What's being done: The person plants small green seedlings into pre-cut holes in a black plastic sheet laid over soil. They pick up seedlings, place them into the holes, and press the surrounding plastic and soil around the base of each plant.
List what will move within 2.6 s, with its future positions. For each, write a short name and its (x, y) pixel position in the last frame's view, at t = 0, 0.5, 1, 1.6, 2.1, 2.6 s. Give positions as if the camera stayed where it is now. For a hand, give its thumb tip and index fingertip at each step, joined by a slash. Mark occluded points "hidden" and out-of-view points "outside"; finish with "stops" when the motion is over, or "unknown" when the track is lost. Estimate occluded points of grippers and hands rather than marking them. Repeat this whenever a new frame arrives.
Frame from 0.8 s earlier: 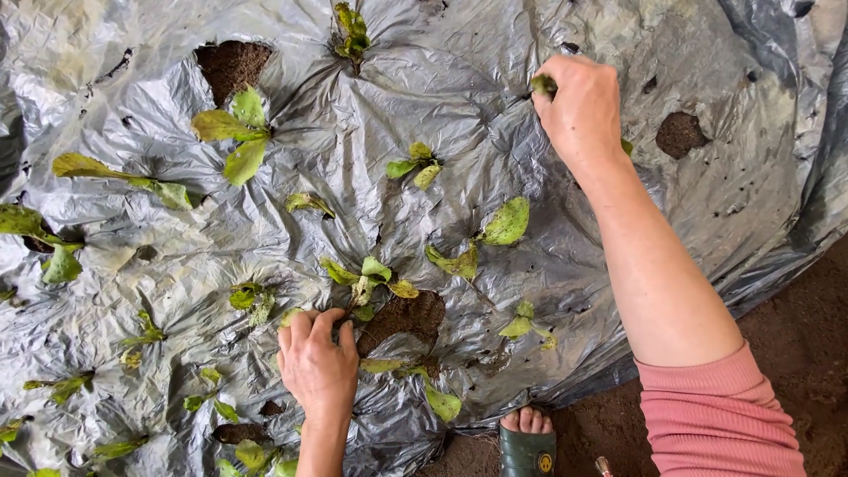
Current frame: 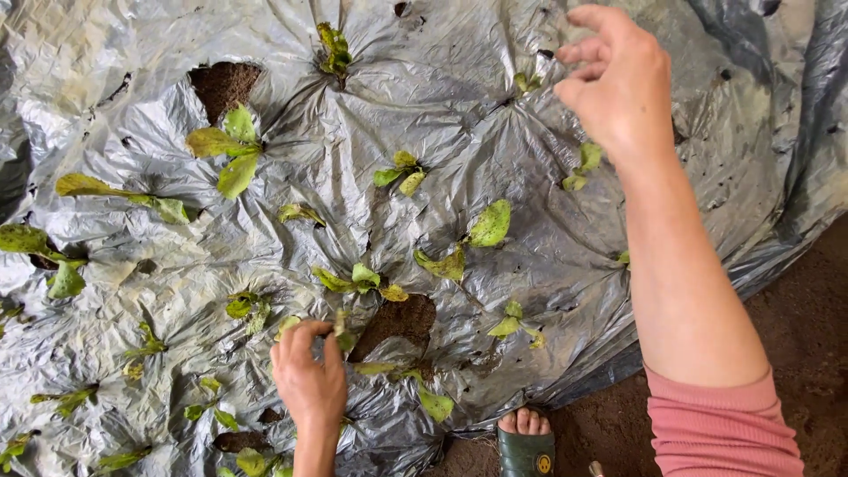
seedling with yellow-green leaves: (342, 330) (389, 294) (460, 4) outside outside (397, 9)
left hand: (334, 335)/(329, 329) (398, 318)/(391, 303) (417, 186)/(391, 141) (417, 85)/(393, 23) (406, 82)/(397, 26) (411, 113)/(405, 64)
right hand: (563, 97)/(562, 28) (392, 306)/(384, 292) (425, 26)/(427, 17) outside outside (385, 16)/(398, 1)

